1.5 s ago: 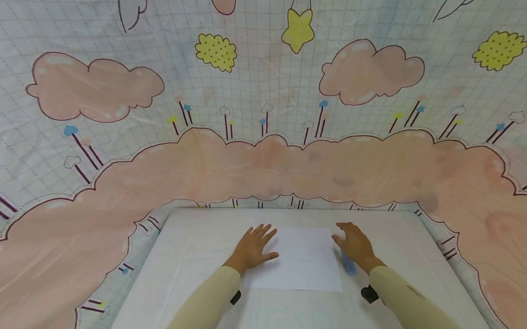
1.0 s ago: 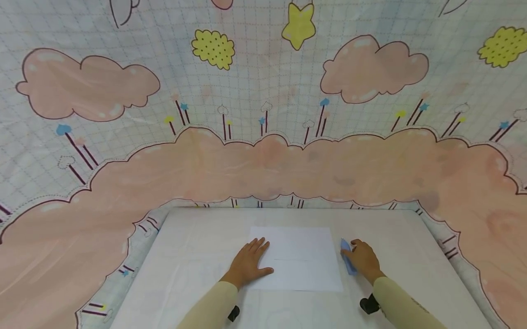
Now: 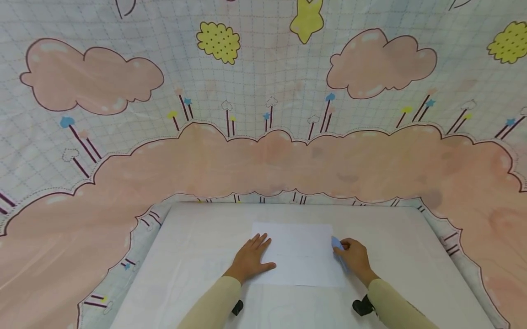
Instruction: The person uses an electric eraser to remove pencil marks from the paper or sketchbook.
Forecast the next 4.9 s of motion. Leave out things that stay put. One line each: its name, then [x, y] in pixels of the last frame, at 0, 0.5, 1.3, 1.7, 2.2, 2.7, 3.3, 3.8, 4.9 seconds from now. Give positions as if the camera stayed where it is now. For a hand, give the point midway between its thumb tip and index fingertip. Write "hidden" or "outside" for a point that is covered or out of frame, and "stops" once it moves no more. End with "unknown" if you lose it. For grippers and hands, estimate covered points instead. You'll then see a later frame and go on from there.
light blue electric eraser: [339, 253] [332, 248] [326, 254] [326, 256] [326, 259] [327, 260] stops
right hand: [332, 247] [324, 245] [318, 249] [317, 251] [318, 255] [317, 257] stops

